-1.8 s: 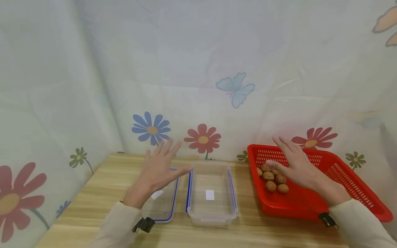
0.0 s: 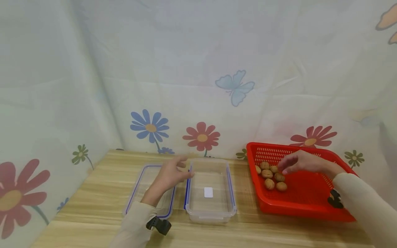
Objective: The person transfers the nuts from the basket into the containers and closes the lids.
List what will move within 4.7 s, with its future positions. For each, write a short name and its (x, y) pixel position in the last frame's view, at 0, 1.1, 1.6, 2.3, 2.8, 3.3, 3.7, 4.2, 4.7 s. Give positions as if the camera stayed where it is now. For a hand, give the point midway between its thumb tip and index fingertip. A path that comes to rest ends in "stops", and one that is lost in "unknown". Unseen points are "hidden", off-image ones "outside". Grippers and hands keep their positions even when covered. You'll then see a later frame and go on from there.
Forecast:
light brown walnut: (282, 186) (280, 187) (279, 181) (265, 157) (243, 157) (216, 177) (204, 193) (200, 204) (200, 207)
right hand: (274, 169) (273, 182) (273, 177) (262, 156) (241, 158) (214, 175) (202, 190) (197, 202) (197, 205)

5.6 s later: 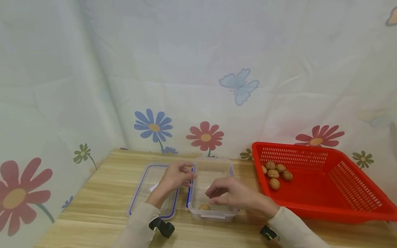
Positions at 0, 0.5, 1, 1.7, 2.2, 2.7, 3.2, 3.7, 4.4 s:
darker brown walnut: (287, 176) (287, 176) (287, 176) (287, 176) (287, 176) (287, 176) (287, 176) (288, 177) (282, 162)
right hand: (204, 197) (210, 192) (232, 165) (261, 146) (272, 154) (280, 162) (281, 170) (280, 174) (274, 159)

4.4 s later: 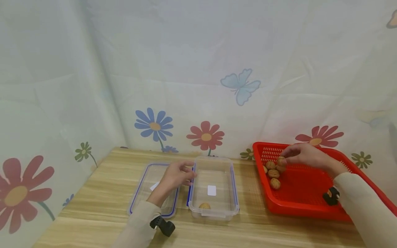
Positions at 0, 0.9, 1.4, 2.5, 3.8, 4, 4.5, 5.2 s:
darker brown walnut: (282, 161) (261, 149) (240, 165) (215, 200) (214, 205) stops
right hand: (274, 159) (257, 148) (237, 164) (212, 196) (209, 204) (210, 205) (210, 202) (227, 177)

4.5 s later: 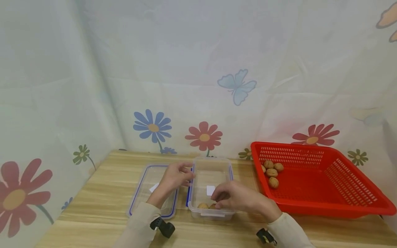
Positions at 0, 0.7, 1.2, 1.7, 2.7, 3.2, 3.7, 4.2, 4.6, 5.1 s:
right hand: (210, 202) (226, 176) (247, 157) (259, 150) (271, 155) (273, 161) (271, 164) (272, 168) (273, 168) (270, 158)

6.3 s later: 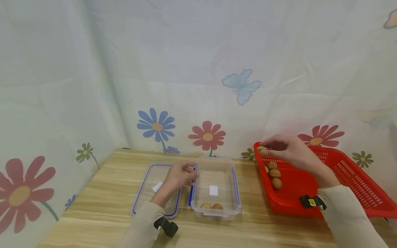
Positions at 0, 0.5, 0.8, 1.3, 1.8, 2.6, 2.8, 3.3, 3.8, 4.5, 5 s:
brown walnut: (262, 151) (250, 162) (244, 174) (234, 190) (231, 196) (229, 202) (229, 203) stops
right hand: (256, 149) (244, 162) (238, 171) (228, 187) (225, 193) (223, 200) (222, 201) (222, 202) (224, 198) (251, 171) (258, 162)

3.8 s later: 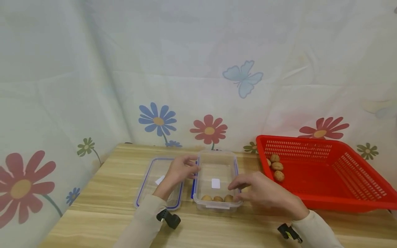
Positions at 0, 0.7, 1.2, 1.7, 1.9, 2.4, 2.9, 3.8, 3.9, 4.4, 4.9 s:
light brown walnut: (279, 176) (279, 176) (279, 176) (279, 176) (279, 176) (279, 176) (279, 176) (279, 177) (279, 175) (274, 155) (267, 142)
right hand: (226, 192) (253, 165) (260, 156) (271, 153) (273, 155) (271, 162) (270, 169) (271, 173) (271, 171) (269, 152) (264, 141)

